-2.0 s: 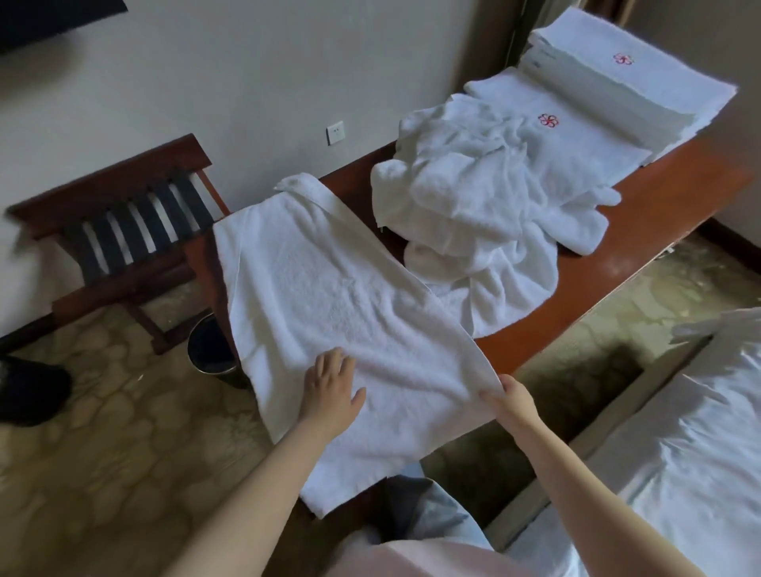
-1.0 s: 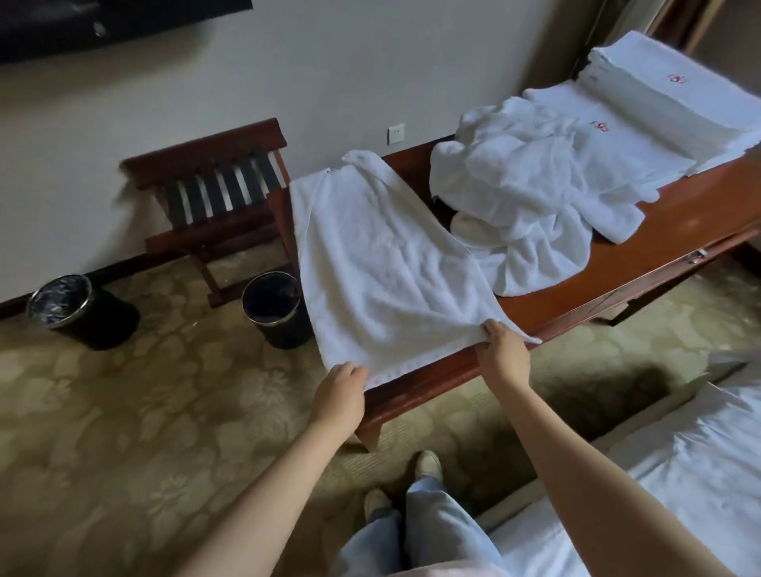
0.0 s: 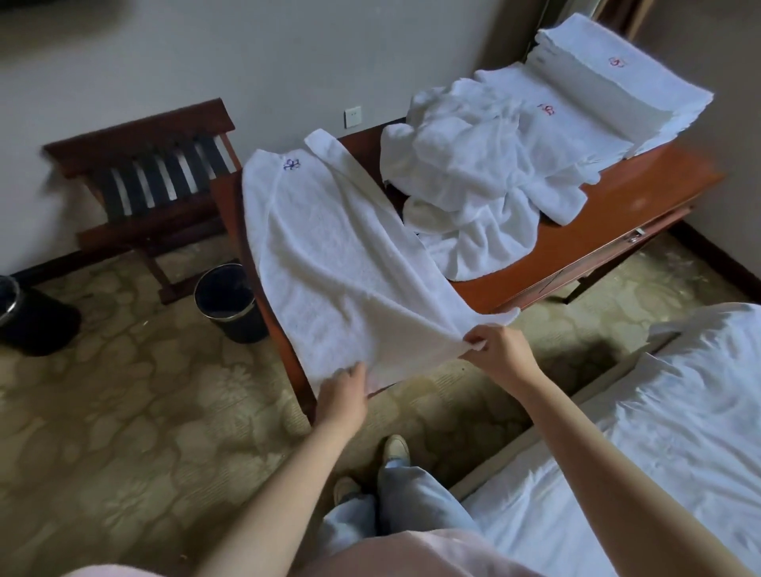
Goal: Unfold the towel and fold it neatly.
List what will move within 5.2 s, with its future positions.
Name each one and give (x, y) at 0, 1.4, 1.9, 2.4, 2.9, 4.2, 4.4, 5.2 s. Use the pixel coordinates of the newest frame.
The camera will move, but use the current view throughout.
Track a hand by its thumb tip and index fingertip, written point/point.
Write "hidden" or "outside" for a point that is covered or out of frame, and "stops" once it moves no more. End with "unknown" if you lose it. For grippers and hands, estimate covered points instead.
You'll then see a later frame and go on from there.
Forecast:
white towel with purple flower: (351, 280) (320, 231) (325, 231) (298, 220) (306, 229) (320, 229) (321, 238) (311, 227)
left hand: (360, 382)/(359, 376) (293, 240)/(288, 240) (277, 221)/(289, 218) (216, 215)/(221, 210) (283, 219)/(283, 211) (356, 135)/(356, 137) (353, 176)/(354, 175) (278, 226)/(273, 233)
right hand: (461, 354)/(462, 346) (323, 246)/(338, 244) (264, 251)/(282, 225) (289, 223)/(303, 222) (328, 226)/(332, 221) (387, 175)/(393, 172) (369, 203)/(376, 192) (355, 236)/(362, 234)

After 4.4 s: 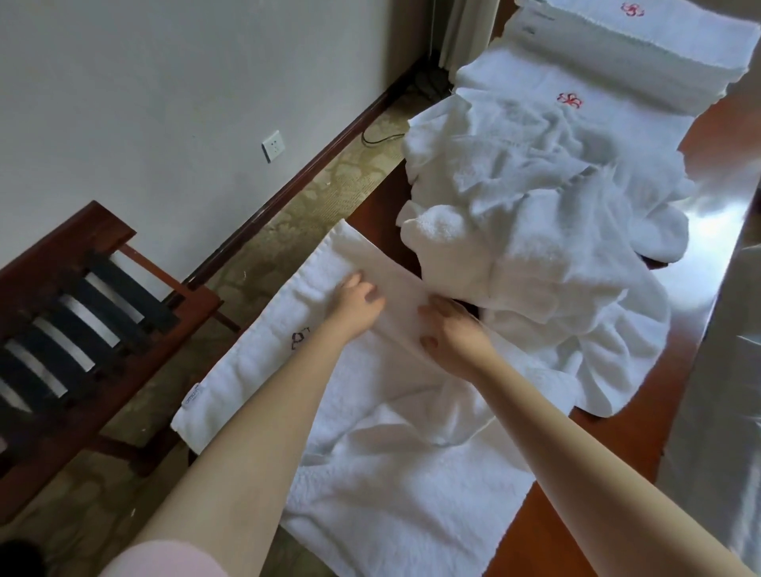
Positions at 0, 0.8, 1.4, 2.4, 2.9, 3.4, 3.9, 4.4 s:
white towel with purple flower: (380, 410) (379, 427) (403, 462) (342, 400) (343, 402) (342, 405) (344, 411) (322, 371)
left hand: (381, 296)/(372, 285) (329, 446)/(322, 455) (219, 429)/(216, 436) (201, 381)/(200, 389) (193, 391)/(190, 397) (194, 399)/(185, 390) (134, 399)/(140, 399) outside
right hand: (428, 335)/(423, 308) (457, 421)/(458, 405) (418, 297)/(417, 294) (306, 276)/(296, 255) (300, 274)/(300, 258) (310, 265)/(320, 259) (362, 242)/(378, 233) (480, 91)/(484, 80)

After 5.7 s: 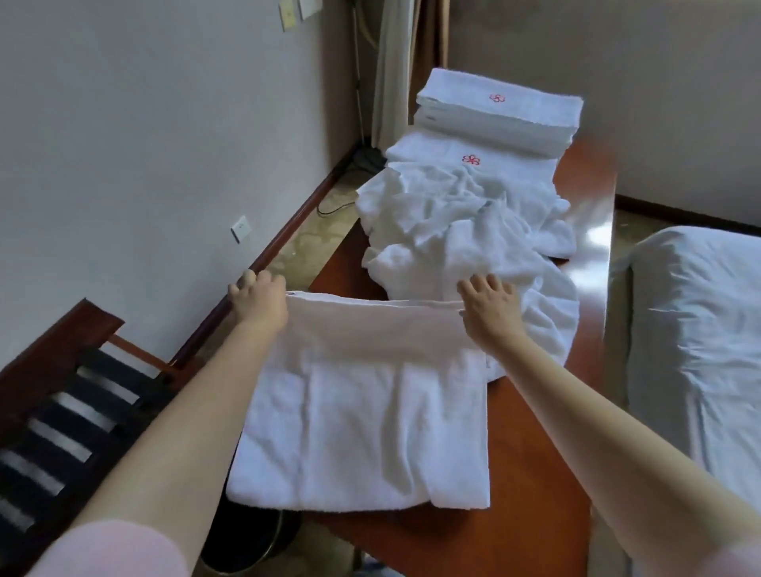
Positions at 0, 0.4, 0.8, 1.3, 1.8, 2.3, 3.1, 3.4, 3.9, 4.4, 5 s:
white towel with purple flower: (369, 404) (368, 401) (360, 400) (372, 404) (376, 412) (376, 419) (372, 388) (369, 402) (369, 410) (370, 416) (375, 417)
left hand: (272, 302)/(279, 291) (366, 395)/(355, 386) (388, 432)/(364, 388) (390, 438)/(363, 393) (355, 369)/(347, 354) (310, 317)/(315, 301) (287, 317)/(288, 314) (267, 398)/(272, 387) (265, 427)/(266, 422) (281, 422)/(279, 427) (367, 400)/(367, 366)
right hand: (462, 310)/(462, 293) (458, 407)/(478, 428) (460, 490)/(472, 492) (488, 471)/(507, 459) (475, 390)/(480, 370) (452, 325)/(443, 305) (470, 344)/(480, 344) (474, 441)/(468, 439) (477, 471)/(470, 462) (461, 479)/(462, 473) (433, 421)/(447, 388)

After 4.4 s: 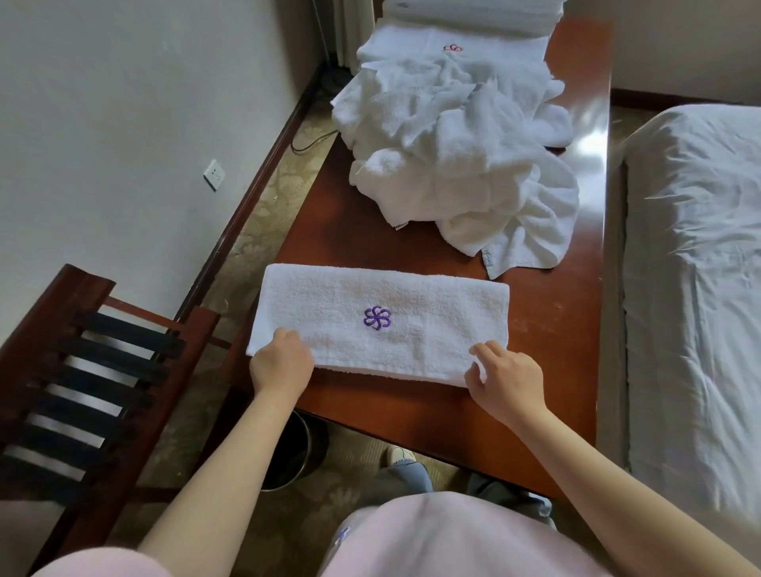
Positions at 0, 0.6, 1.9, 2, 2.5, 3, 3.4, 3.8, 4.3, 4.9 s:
white towel with purple flower: (380, 324) (384, 326) (374, 324) (375, 325) (371, 320) (367, 312) (380, 316) (381, 318) (474, 267) (658, 211)
left hand: (294, 341)/(292, 347) (375, 311)/(370, 279) (343, 310)/(332, 286) (341, 317)/(330, 288) (331, 314)/(314, 289) (295, 316)/(245, 291) (307, 339)/(261, 299) (305, 333)/(287, 309) (385, 311)/(350, 280) (560, 236)/(532, 189)
right hand: (475, 366)/(475, 360) (441, 321)/(452, 290) (472, 325)/(500, 299) (467, 330)/(502, 302) (466, 310)/(466, 268) (446, 287)/(436, 251) (468, 288)/(456, 254) (461, 280)/(449, 238) (564, 231)/(565, 173) outside

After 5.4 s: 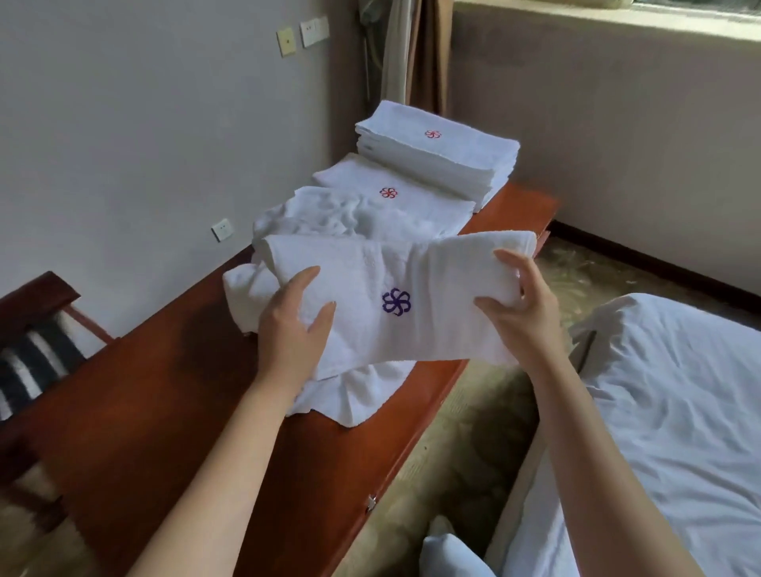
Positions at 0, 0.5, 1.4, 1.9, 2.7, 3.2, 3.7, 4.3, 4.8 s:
white towel with purple flower: (397, 302) (458, 209) (474, 119) (451, 88) (408, 160) (401, 173) (403, 190) stops
left hand: (333, 302)/(318, 269) (406, 208)/(396, 181) (429, 122)/(422, 104) (411, 49)/(411, 36) (360, 115)/(364, 110) (354, 128)/(362, 120) (338, 148)/(335, 121) (347, 161)/(335, 152) (360, 221)/(344, 213)
right hand: (482, 293)/(496, 249) (528, 202)/(542, 165) (514, 103)/(512, 82) (494, 107)/(496, 93) (459, 202)/(456, 188) (442, 186)/(441, 185) (378, 157)/(369, 144) (377, 177)/(366, 169) (398, 197)/(385, 185)

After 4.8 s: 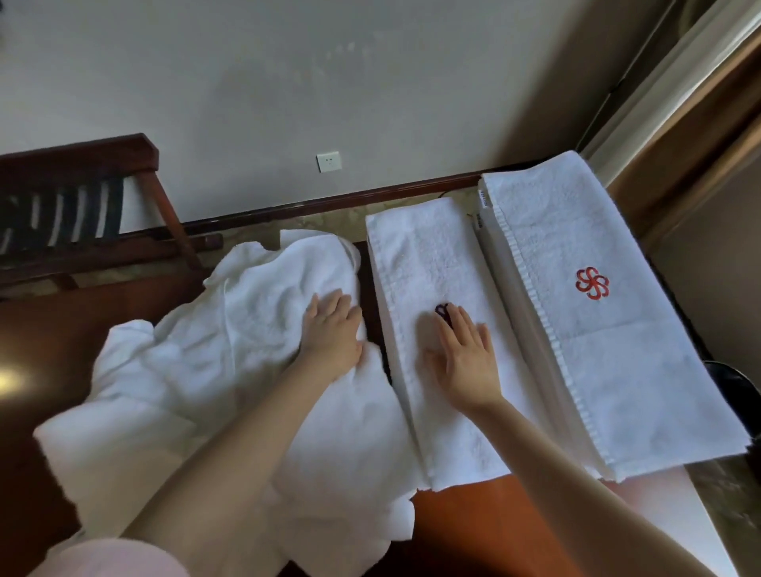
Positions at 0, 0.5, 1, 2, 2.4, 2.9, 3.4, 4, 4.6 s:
left hand: (362, 337)/(358, 305) (390, 398)/(373, 393) (415, 391)/(403, 408) (426, 438)/(406, 408) (421, 443)/(397, 415) (398, 360)/(369, 337) (405, 323)/(401, 294) (390, 256)/(379, 232) (327, 262)/(333, 265)
right hand: (434, 350)/(436, 314) (410, 403)/(413, 368) (449, 481)/(453, 446) (528, 435)/(539, 421) (524, 443)/(529, 433) (495, 354)/(507, 323) (460, 316)/(462, 279) (440, 239)/(442, 210) (374, 268)/(366, 263)

